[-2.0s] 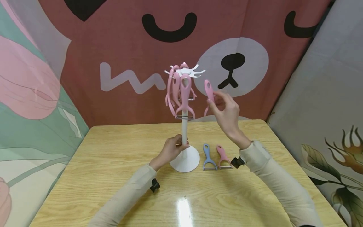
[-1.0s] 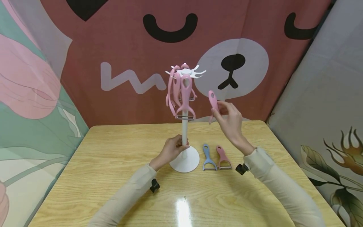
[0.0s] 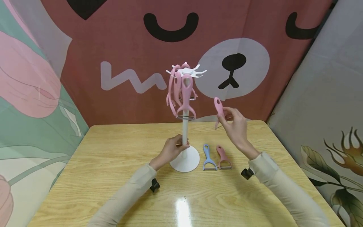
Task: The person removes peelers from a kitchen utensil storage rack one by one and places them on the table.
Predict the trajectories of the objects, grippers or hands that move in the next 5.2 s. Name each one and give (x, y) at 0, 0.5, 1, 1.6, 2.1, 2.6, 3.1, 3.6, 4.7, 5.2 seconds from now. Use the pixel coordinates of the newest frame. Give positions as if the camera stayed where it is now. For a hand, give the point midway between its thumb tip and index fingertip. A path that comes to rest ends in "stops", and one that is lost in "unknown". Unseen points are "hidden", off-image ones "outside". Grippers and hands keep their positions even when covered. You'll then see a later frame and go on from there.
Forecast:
pink peeler: (221, 113) (223, 116) (226, 120) (227, 128) (228, 132) (229, 135) (232, 140) (235, 143) (235, 151) (235, 155)
right hand: (222, 112) (225, 115) (227, 118) (228, 125) (228, 130) (231, 133) (233, 138) (236, 141) (237, 149) (237, 154)

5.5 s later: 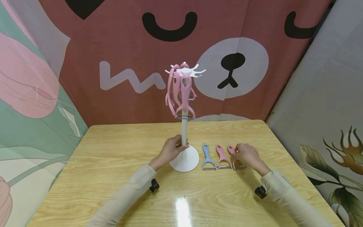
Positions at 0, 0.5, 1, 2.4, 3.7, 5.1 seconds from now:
right hand: (235, 153) (235, 155) (235, 154) (233, 143) (224, 133) (220, 125)

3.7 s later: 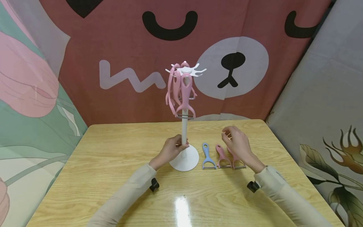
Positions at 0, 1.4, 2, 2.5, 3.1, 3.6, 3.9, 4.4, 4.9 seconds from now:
right hand: (224, 133) (221, 125) (220, 121) (218, 116) (213, 113) (207, 109) (202, 107) (194, 105) (188, 103)

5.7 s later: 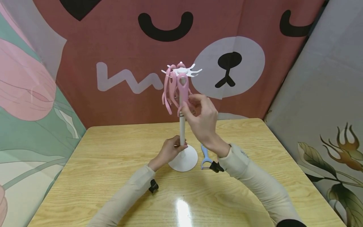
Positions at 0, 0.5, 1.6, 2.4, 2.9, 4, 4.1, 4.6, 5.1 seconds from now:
pink peeler: (184, 97) (184, 96) (185, 94) (191, 96) (195, 101) (205, 107) (206, 107) (209, 108) (212, 110)
right hand: (187, 101) (188, 100) (189, 99) (194, 97) (198, 100) (208, 105) (209, 105) (212, 107) (215, 109)

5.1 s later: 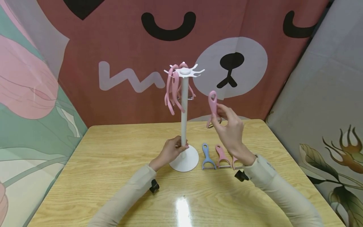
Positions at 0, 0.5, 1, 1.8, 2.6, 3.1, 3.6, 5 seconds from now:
pink peeler: (214, 110) (216, 112) (218, 114) (221, 117) (223, 123) (226, 125) (229, 128) (236, 133)
right hand: (217, 109) (218, 111) (220, 113) (223, 117) (225, 122) (229, 124) (232, 126) (238, 132)

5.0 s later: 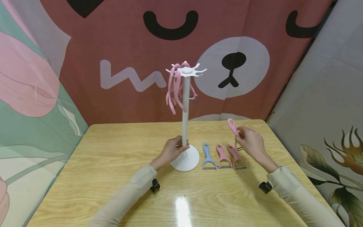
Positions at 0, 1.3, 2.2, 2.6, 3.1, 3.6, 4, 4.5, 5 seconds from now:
pink peeler: (237, 133) (243, 140) (245, 147) (246, 150) (248, 153) stops
right hand: (239, 132) (245, 139) (248, 147) (248, 149) (249, 151) (250, 155) stops

